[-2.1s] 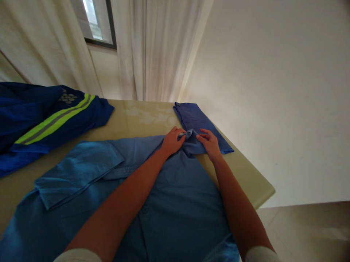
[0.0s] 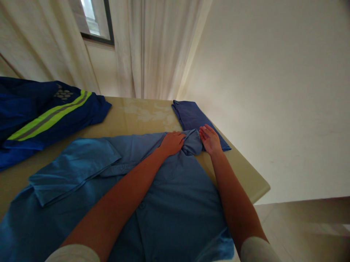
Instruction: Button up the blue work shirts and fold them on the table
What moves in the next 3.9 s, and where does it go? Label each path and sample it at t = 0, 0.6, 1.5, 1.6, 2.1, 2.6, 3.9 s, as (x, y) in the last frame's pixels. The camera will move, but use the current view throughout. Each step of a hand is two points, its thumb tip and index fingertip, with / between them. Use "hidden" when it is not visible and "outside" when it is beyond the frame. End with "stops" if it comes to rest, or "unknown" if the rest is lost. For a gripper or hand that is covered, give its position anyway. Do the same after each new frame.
left hand: (184, 140)/(185, 138) (183, 136)/(180, 139) (160, 132)/(159, 137) (161, 135)/(158, 138) (166, 138)/(163, 139) (167, 133)/(165, 136) (121, 127)/(123, 127)
right hand: (203, 128)/(205, 126) (193, 133)/(197, 121) (181, 154)/(174, 141) (185, 150)/(177, 140) (184, 148)/(179, 145) (187, 149)/(180, 148) (178, 147)/(176, 147)

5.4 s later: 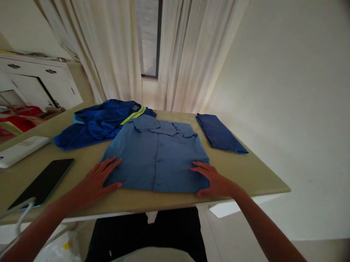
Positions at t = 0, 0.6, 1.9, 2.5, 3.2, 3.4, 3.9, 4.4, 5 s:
light blue work shirt: (157, 156) (157, 208) (161, 175) (161, 186) (165, 179) (167, 177) (165, 188) (221, 138) (198, 118)
left hand: (119, 182)/(122, 161) (70, 233)/(82, 214) (93, 186)/(92, 181) (106, 163)/(107, 160) (127, 144)/(127, 140) (143, 149)/(144, 144) (148, 158)/(149, 154) (203, 151)/(203, 152) (167, 141)/(169, 141)
right hand: (199, 198)/(191, 171) (245, 207)/(239, 197) (220, 181)/(219, 176) (217, 160)/(217, 158) (210, 157)/(210, 156) (198, 155)/(197, 148) (200, 170)/(198, 168) (251, 127)/(249, 128) (179, 137)/(179, 133)

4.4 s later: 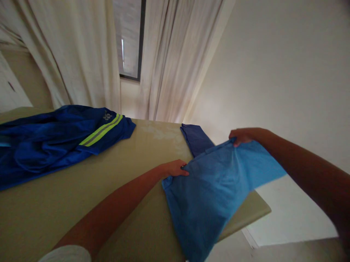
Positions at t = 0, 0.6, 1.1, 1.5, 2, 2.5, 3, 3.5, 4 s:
light blue work shirt: (216, 186) (185, 149) stops
dark blue work shirt with yellow reflective stripes: (68, 135) (68, 135) (71, 132) (71, 132) (151, 181) (154, 187) (141, 178) (141, 183) (144, 168)
left hand: (189, 175)/(189, 174) (146, 162)/(149, 161) (98, 142)/(84, 138) (54, 140)/(57, 138) (140, 186)/(152, 171) (123, 157)/(127, 149) (91, 132)/(94, 120) (139, 174)/(140, 171) (118, 130)/(113, 127)
right hand: (235, 146)/(233, 146) (161, 154)/(161, 147) stops

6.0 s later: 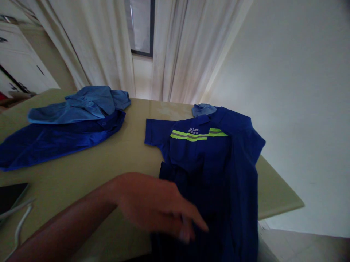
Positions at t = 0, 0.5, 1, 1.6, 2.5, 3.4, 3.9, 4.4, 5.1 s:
dark blue work shirt with yellow reflective stripes: hidden (205, 179) (171, 163) (169, 164) (164, 213) (178, 226) (173, 189) (177, 194) (175, 190)
left hand: (190, 240)/(206, 239) (165, 154)/(165, 142) (137, 133)/(133, 127) (150, 138)/(149, 135) outside (131, 208)/(129, 194) unknown

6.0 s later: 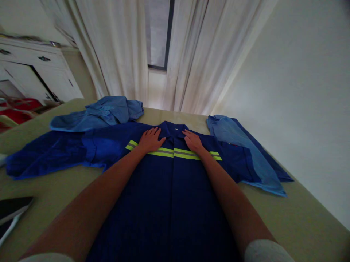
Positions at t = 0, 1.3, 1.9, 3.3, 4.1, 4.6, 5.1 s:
dark blue work shirt with yellow reflective stripes: (172, 193) (173, 172) (172, 207) (175, 247) (173, 250) stops
left hand: (165, 137)/(160, 129) (168, 120)/(164, 113) (166, 142)/(160, 133) (174, 187)/(185, 178) (174, 182)/(180, 178) (177, 182)/(182, 177) (173, 182)/(181, 176)
right hand: (185, 136)/(181, 132) (181, 120)/(181, 115) (182, 140)/(183, 133) (181, 189)/(183, 185) (182, 186)/(183, 183) (187, 183)/(186, 178) (183, 183)/(184, 180)

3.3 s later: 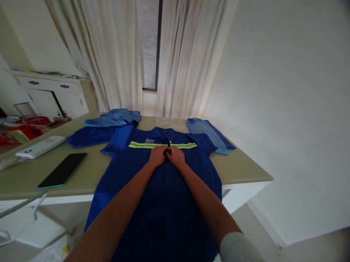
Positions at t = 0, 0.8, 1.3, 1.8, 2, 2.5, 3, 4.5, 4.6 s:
dark blue work shirt with yellow reflective stripes: (165, 186) (164, 189) (163, 188) (163, 188) (163, 188) (159, 181) (161, 180) stops
left hand: (163, 153)/(170, 149) (163, 151)/(167, 150) (165, 150)/(168, 149) (162, 150)/(167, 149) (164, 150)/(168, 150) (163, 148)/(165, 147) (164, 152)/(164, 157) (165, 151)/(165, 153) (165, 151)/(165, 153)
right hand: (167, 152)/(168, 152) (167, 151)/(168, 152) (170, 150)/(171, 149) (168, 150)/(169, 150) (172, 147)/(172, 149) (163, 162)/(165, 158) (168, 161)/(168, 154) (165, 158)/(165, 157) (166, 157)/(166, 157)

